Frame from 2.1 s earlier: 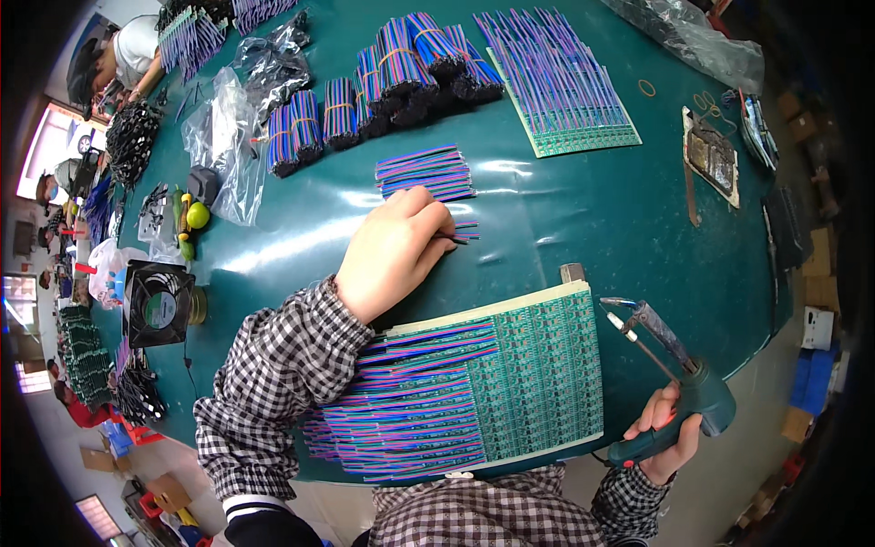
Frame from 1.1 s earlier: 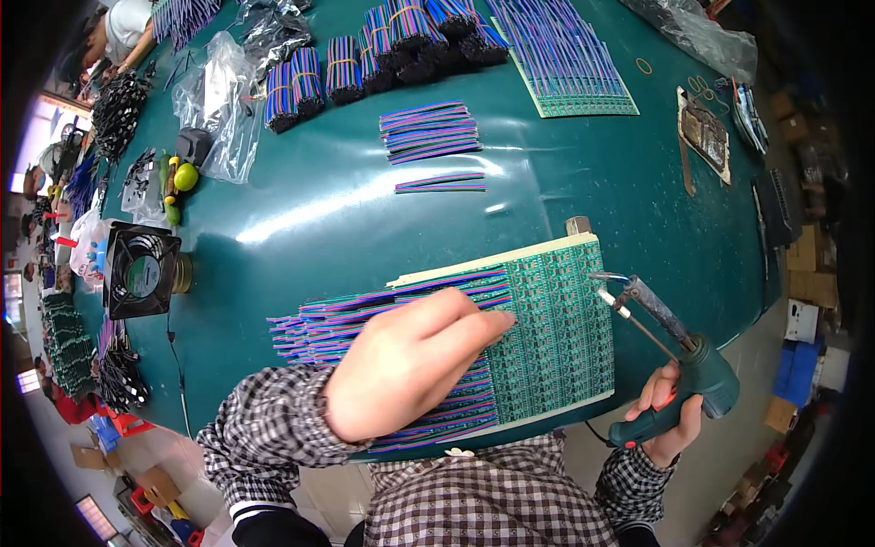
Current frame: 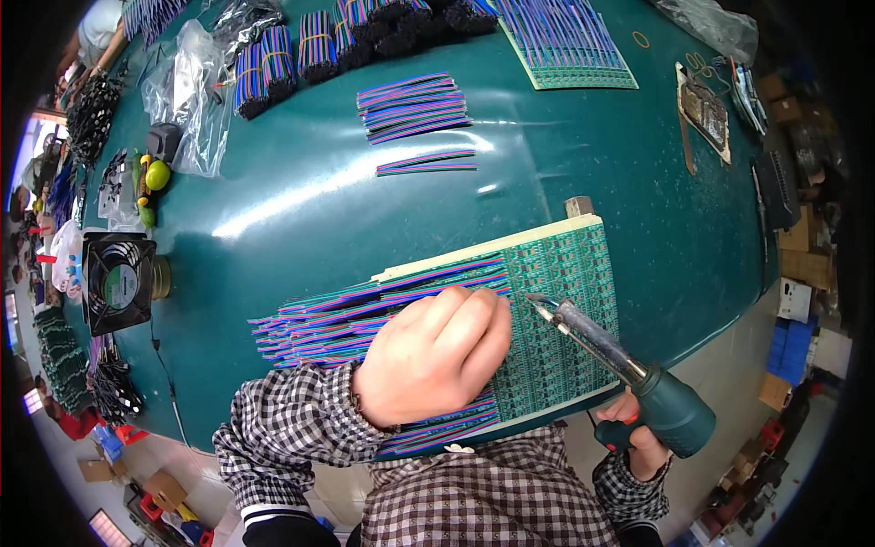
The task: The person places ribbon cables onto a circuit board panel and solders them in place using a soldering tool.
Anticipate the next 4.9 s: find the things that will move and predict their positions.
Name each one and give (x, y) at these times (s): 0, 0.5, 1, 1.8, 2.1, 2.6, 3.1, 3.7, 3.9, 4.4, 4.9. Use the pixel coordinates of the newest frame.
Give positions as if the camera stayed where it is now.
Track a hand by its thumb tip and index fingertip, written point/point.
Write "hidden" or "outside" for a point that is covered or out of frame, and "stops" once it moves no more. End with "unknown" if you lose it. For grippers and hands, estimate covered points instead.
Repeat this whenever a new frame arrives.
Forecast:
teal soldering gun: (654, 392) (644, 393) (648, 395) (646, 398) (643, 398) (649, 399) (649, 399) (645, 401) (647, 402) (638, 391) (646, 367)
short multicolored ribbon cable: (468, 291) (466, 291) (467, 292) (468, 292) (469, 293) (468, 294) (471, 295) (472, 296) (469, 297) (474, 299) (449, 288)
left hand: (479, 341)/(497, 301) (478, 344)/(499, 305) (476, 342)/(502, 307) (475, 340)/(500, 304) (474, 339)/(500, 304) (475, 341)/(501, 304) (475, 337)/(502, 302) (476, 335)/(501, 307) (475, 334)/(500, 309) (472, 340)/(499, 305) (453, 329)/(485, 300)
right hand: (636, 436)/(626, 384) (613, 438)/(620, 389) (610, 445)/(628, 388) (615, 442)/(627, 389) (607, 446)/(627, 387) (622, 440)/(639, 383) (617, 446)/(633, 386) (610, 447)/(636, 383) (608, 449)/(637, 383) (606, 429)/(619, 384) (633, 387)/(627, 353)

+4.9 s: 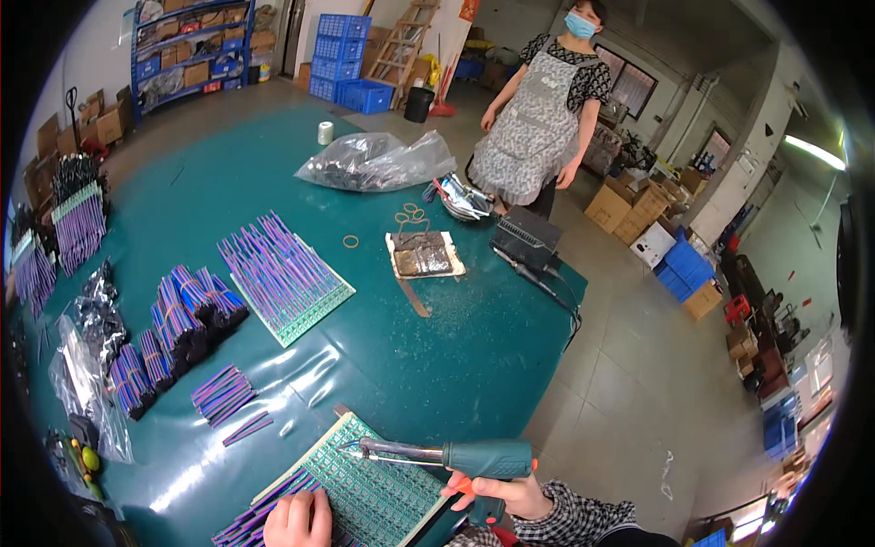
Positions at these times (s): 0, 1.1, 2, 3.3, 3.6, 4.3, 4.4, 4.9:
teal soldering gun: (472, 462) (493, 443) (500, 475) (486, 488) (492, 489) (505, 393) (504, 381) (494, 375)
right hand: (471, 481)/(451, 465) (503, 460)/(475, 451) (504, 506)/(481, 480) (482, 527)/(478, 492) (486, 528)/(484, 491) (526, 391)/(485, 404) (519, 378)/(482, 389) (512, 371)/(478, 385)

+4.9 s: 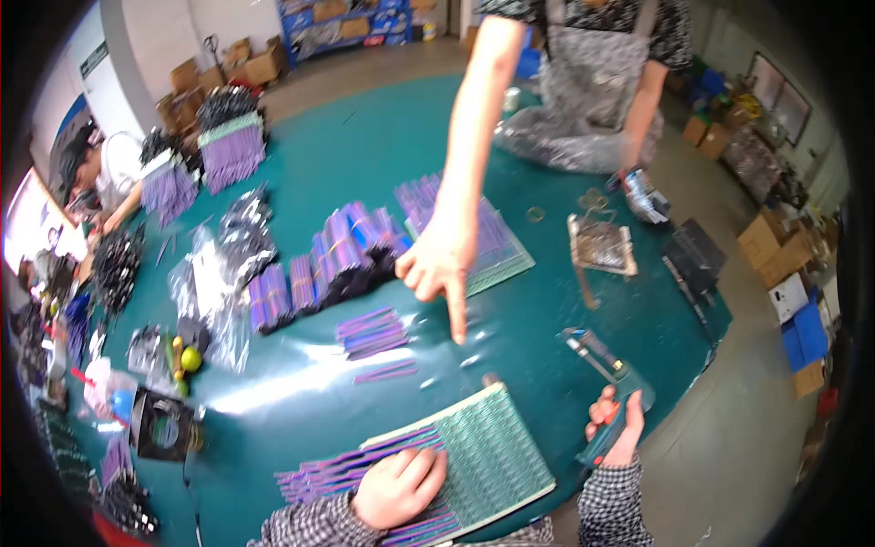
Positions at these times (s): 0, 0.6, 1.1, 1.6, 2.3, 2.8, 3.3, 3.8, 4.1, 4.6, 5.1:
teal soldering gun: (623, 387) (629, 388) (622, 386) (620, 385) (619, 384) (622, 389) (630, 376) (632, 386) (604, 386) (620, 379) (632, 375)
short multicolored ribbon cable: (414, 453) (409, 458) (405, 463) stops
short multicolored ribbon cable: (387, 376) (387, 376) (387, 376) (387, 376) (387, 376) (387, 376) (387, 376) (399, 373) (379, 371) (385, 362) (356, 453)
left hand: (426, 481)/(443, 456) (421, 484)/(437, 459) (407, 469)/(424, 450) (367, 440)/(372, 428) (365, 440)/(368, 430) (368, 444)/(371, 434) (341, 428)/(348, 408) (402, 375)/(396, 369) (379, 386)/(370, 383) (377, 373)/(371, 370) (360, 451)/(373, 437)
right hand: (641, 388)/(606, 392) (646, 389)/(615, 390) (646, 383)/(612, 386) (633, 381)/(600, 385) (634, 381)/(601, 384) (635, 383)/(604, 385) (648, 377)/(617, 378) (649, 380)/(618, 382) (619, 386)/(585, 389) (635, 380)/(598, 385) (648, 379)/(616, 380)

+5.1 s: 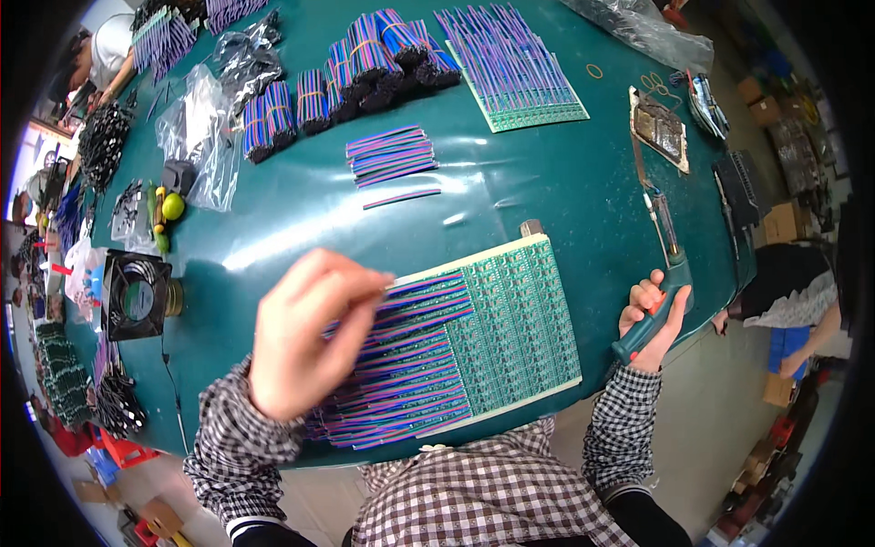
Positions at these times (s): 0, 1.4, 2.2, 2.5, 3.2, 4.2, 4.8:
teal soldering gun: (674, 276) (606, 399) (610, 402) stops
short multicolored ribbon cable: (358, 301) (436, 317) stops
left hand: (362, 298)/(383, 279) (447, 358)/(465, 321) stops
right hand: (688, 288)/(658, 275) (582, 439)/(595, 394) (574, 444)/(591, 398) (577, 443)/(594, 398) (575, 446)/(598, 395) (576, 450)/(589, 404) (576, 449)/(590, 405)

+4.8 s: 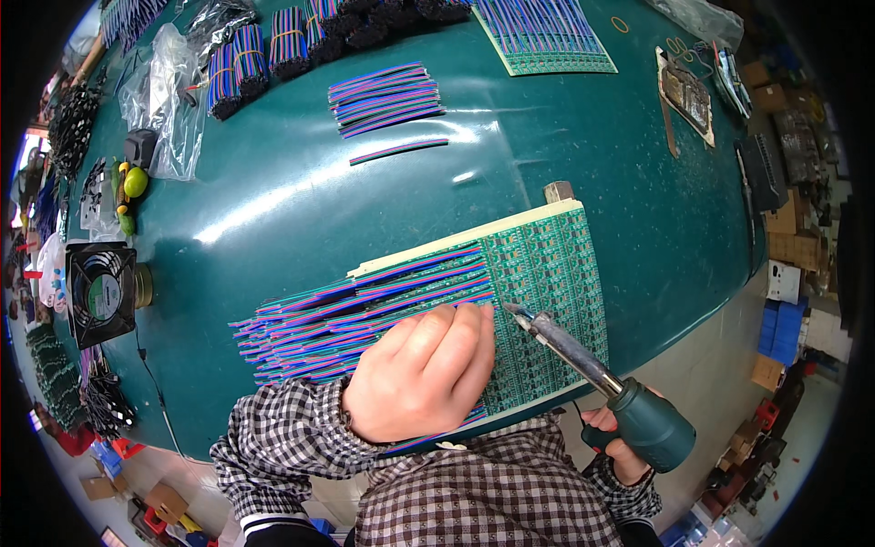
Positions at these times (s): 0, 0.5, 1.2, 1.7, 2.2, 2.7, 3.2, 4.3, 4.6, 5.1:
teal soldering gun: (632, 403) (627, 403) (632, 405) (627, 404) (636, 404) (653, 388) (659, 378) (694, 349) (682, 374) (656, 395)
short multicolored ribbon cable: (398, 149) (398, 149) (398, 149) (398, 149) (398, 149) (398, 149) (398, 149) (439, 333) (453, 318) (458, 313)
left hand: (459, 345)/(483, 310) (459, 347)/(483, 315) (460, 352)/(485, 312) (459, 353)/(486, 312) (459, 352)/(486, 312) (458, 351)/(488, 313) (458, 352)/(490, 323) (445, 329)/(478, 301) (465, 361)/(488, 317) (468, 356)/(491, 319)
right hand: (597, 452)/(610, 399) (591, 451)/(609, 397) (600, 454)/(609, 400) (593, 454)/(608, 401) (598, 452)/(614, 400) (636, 441)/(615, 402) (639, 433)/(622, 387) (691, 390)/(656, 339) (676, 417)/(653, 364) (645, 441)/(624, 391)

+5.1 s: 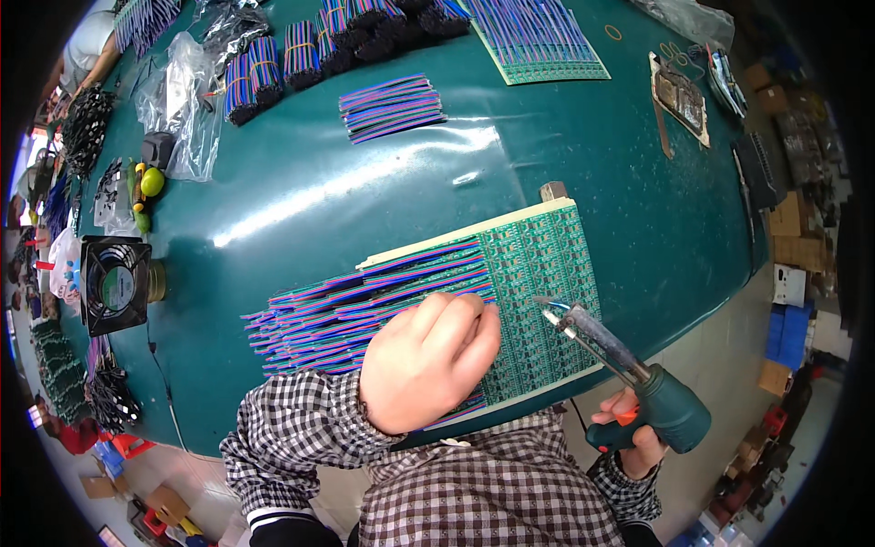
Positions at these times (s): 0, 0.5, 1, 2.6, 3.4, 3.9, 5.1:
teal soldering gun: (655, 388) (628, 399) stops
right hand: (645, 433)/(624, 385) (597, 449)/(610, 396) (592, 445)/(608, 397) (591, 449)/(610, 397) stops

